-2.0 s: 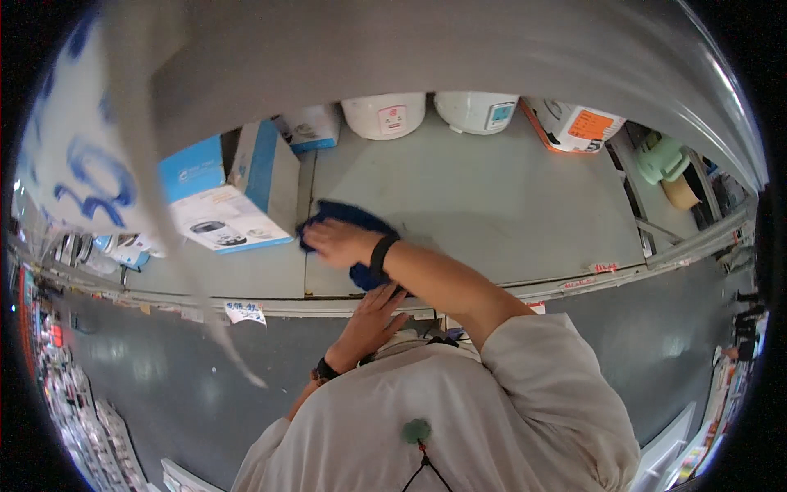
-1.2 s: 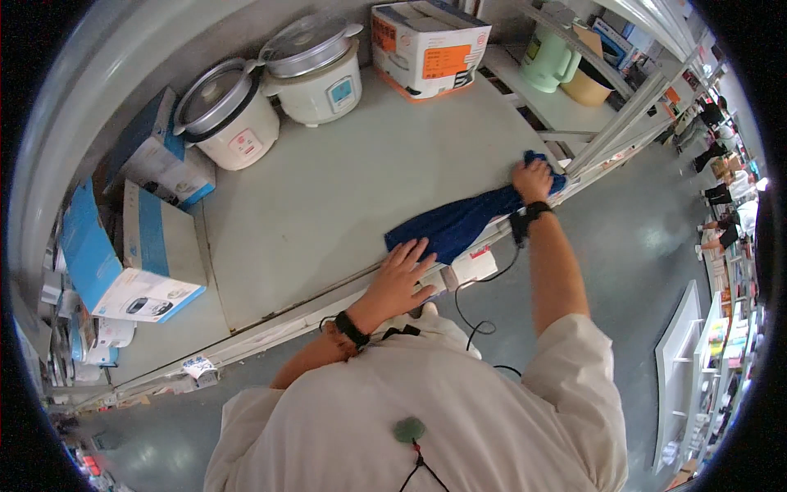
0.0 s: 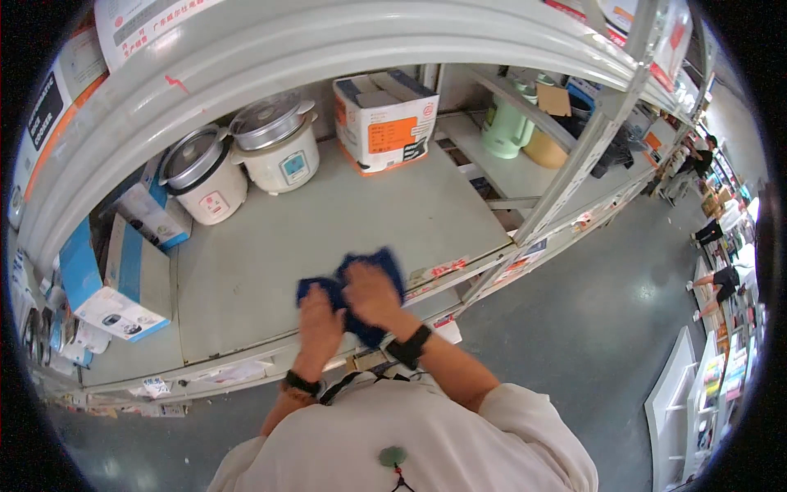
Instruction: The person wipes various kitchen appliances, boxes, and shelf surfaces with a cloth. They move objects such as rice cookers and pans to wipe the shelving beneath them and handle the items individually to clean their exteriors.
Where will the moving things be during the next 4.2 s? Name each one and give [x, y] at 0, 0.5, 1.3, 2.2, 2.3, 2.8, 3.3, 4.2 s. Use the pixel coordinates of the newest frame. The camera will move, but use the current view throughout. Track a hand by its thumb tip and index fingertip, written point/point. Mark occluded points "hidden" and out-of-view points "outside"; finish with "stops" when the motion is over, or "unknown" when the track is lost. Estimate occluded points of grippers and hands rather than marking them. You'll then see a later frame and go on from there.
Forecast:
dark blue cleaning cloth: [350, 295] [338, 308] [274, 323] [531, 237] [577, 177] [526, 177] [598, 128] [322, 105]
left hand: [341, 313]/[320, 290] [299, 306]/[284, 290] [251, 333]/[233, 323] [440, 211]/[447, 215] [497, 154]/[493, 138] [521, 170]/[514, 163] [566, 111]/[562, 101] [177, 102]/[95, 76]
right hand: [351, 295]/[350, 282] [377, 281]/[389, 259] [276, 332]/[275, 307] [581, 208]/[591, 199] [620, 170]/[635, 152] [524, 211]/[534, 195] [591, 128]/[607, 105] [290, 46]/outside

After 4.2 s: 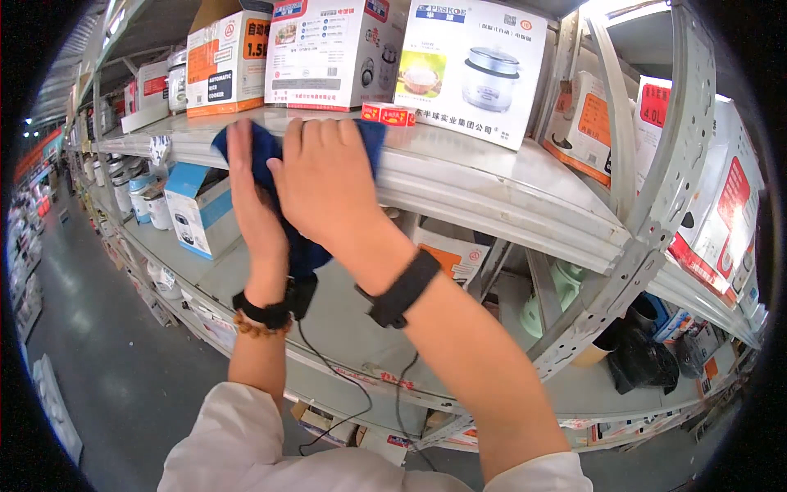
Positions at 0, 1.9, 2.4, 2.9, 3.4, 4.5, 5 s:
dark blue cleaning cloth: [285, 191] [189, 166] [218, 170] [385, 249] [306, 333] [299, 333] [286, 328]
left hand: [230, 165]/[224, 131] [172, 121]/[173, 118] [216, 118]/[234, 113] unknown
right hand: [279, 162]/[301, 131] [179, 178]/[175, 132] [240, 145]/[238, 112] [402, 277]/[439, 249] [358, 335]/[378, 326] [313, 346]/[328, 327] [294, 339]/[314, 326]

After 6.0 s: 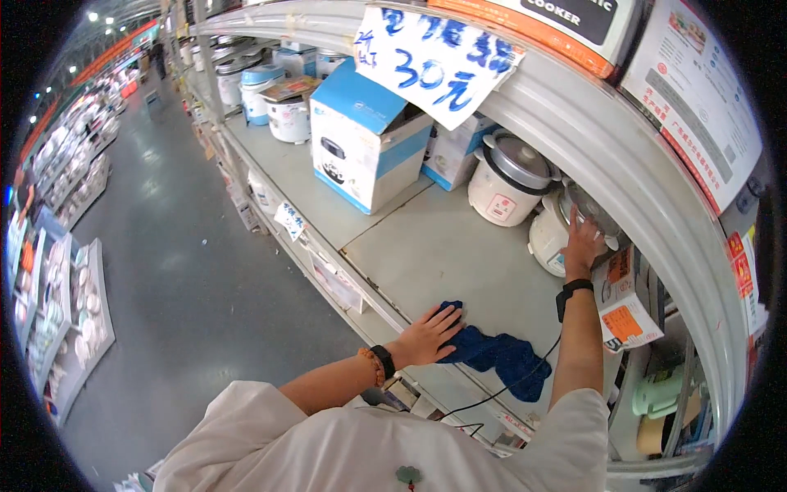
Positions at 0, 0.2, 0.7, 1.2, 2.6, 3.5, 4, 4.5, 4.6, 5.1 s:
dark blue cleaning cloth: [492, 352] [497, 352] [465, 331] [364, 141] [370, 170] [370, 165] [371, 220] [400, 256] [392, 259] [313, 234]
left hand: [453, 347]/[462, 323] [454, 341]/[460, 322] [438, 311]/[434, 303] [331, 167]/[333, 169] [340, 131]/[342, 121] [342, 131]/[302, 120] [347, 182]/[329, 178] [339, 231]/[329, 232] [330, 241]/[322, 235] [257, 205]/[253, 204]
right hand: [558, 248]/[574, 206] [534, 233]/[553, 202] [494, 336]/[507, 329] [397, 109]/[416, 79] [405, 161]/[419, 156] [397, 153]/[410, 143] [364, 206]/[381, 194] [456, 238]/[459, 240] [433, 239]/[439, 243] [304, 246]/[313, 238]

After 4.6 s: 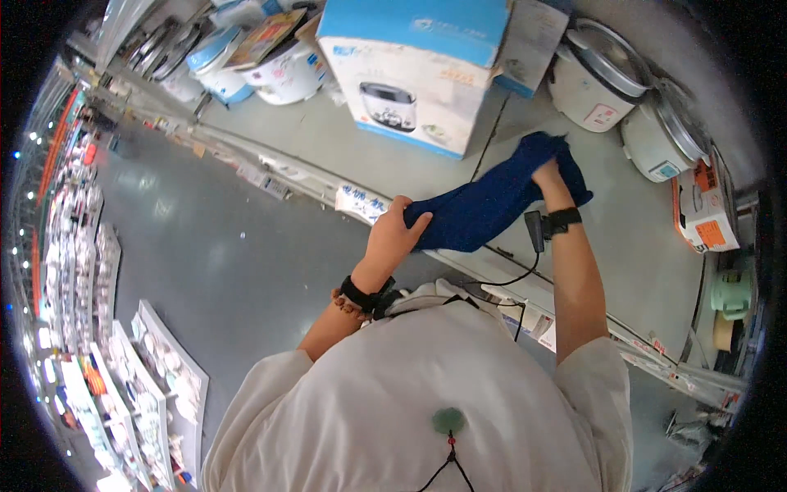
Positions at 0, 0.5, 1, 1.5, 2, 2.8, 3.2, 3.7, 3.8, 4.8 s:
dark blue cleaning cloth: [492, 199] [388, 206] [481, 237] [470, 240] [461, 232] [615, 314] [562, 248] [554, 260] [545, 257] [549, 258]
left hand: [424, 214]/[406, 207] [298, 203]/[291, 203] [471, 230]/[485, 203] [441, 210]/[419, 179] [431, 195]/[420, 173] [602, 321]/[613, 294] [520, 211]/[521, 187] [526, 242]/[536, 218] [514, 234]/[525, 210] [539, 189]/[533, 150]
right hand: [519, 156]/[523, 156] [385, 226]/[389, 209] [484, 259]/[506, 229] [498, 244]/[513, 241] [481, 248]/[493, 233] [638, 316]/[644, 317] [557, 287]/[562, 275] [532, 277]/[539, 267] [517, 276]/[524, 269] [584, 288]/[602, 282]

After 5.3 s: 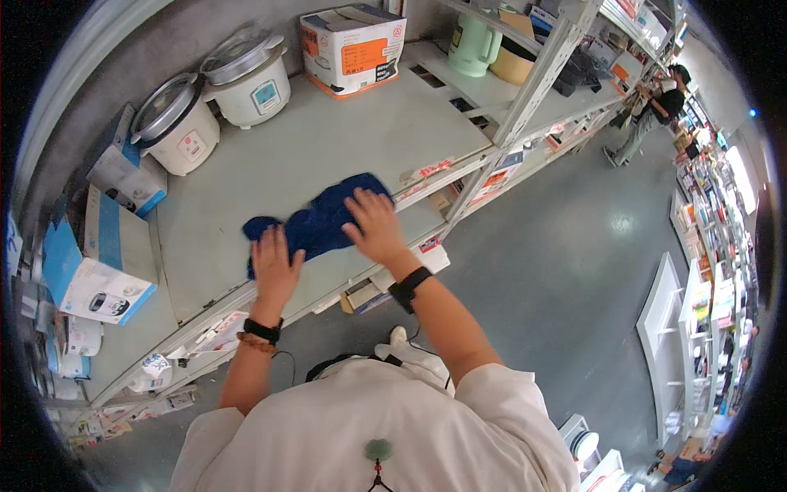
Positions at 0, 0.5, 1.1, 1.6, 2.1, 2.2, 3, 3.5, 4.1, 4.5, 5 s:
dark blue cleaning cloth: [317, 225] [364, 193] [454, 191] [556, 109] [522, 125] [507, 124] [529, 131] [546, 124] [522, 135] [531, 128] [524, 129]
left hand: [295, 249]/[275, 227] [325, 211]/[311, 192] [444, 187]/[438, 173] [544, 144]/[545, 120] [504, 132]/[500, 120] [506, 120]/[501, 107] [532, 138]/[522, 127] [545, 133]/[539, 120] [521, 139]/[509, 128] [523, 131]/[511, 121] [531, 135]/[522, 121]
right hand: [347, 225]/[351, 200] [397, 191]/[396, 173] [490, 214]/[487, 211] [571, 123]/[571, 114] [522, 116]/[529, 104] [511, 135]/[507, 117] [539, 137]/[530, 119] [553, 133]/[552, 117] [533, 148]/[526, 125] [533, 107]/[534, 97] [526, 125]/[515, 112]

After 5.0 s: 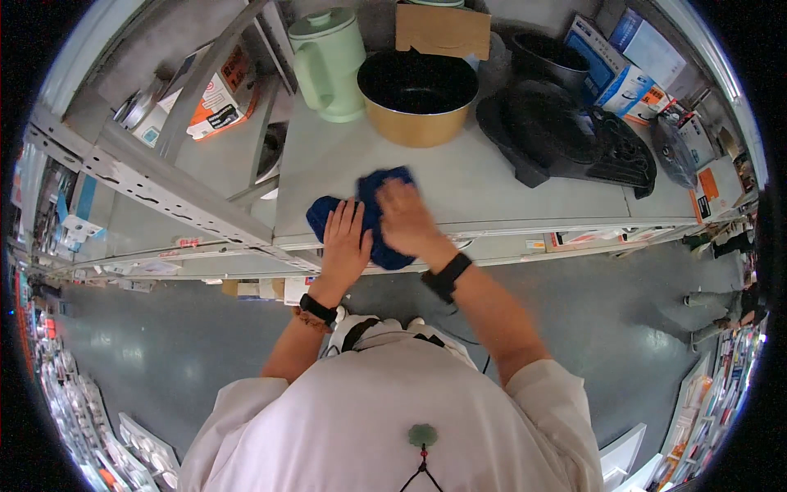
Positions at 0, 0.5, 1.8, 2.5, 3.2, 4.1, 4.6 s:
dark blue cleaning cloth: [369, 218] [403, 220] [476, 196] [499, 165] [533, 207] [541, 209] [575, 192]
left hand: [366, 233]/[361, 206] [334, 209]/[321, 187] [420, 224]/[419, 207] [477, 124]/[470, 111] [473, 195]/[464, 198] [484, 211]/[476, 207] [485, 214]/[479, 210]
right hand: [389, 212]/[391, 184] [459, 206]/[484, 186] [513, 163]/[513, 137] [533, 201]/[535, 173] [573, 199]/[581, 190] [573, 176]/[593, 155] [631, 166]/[636, 158]

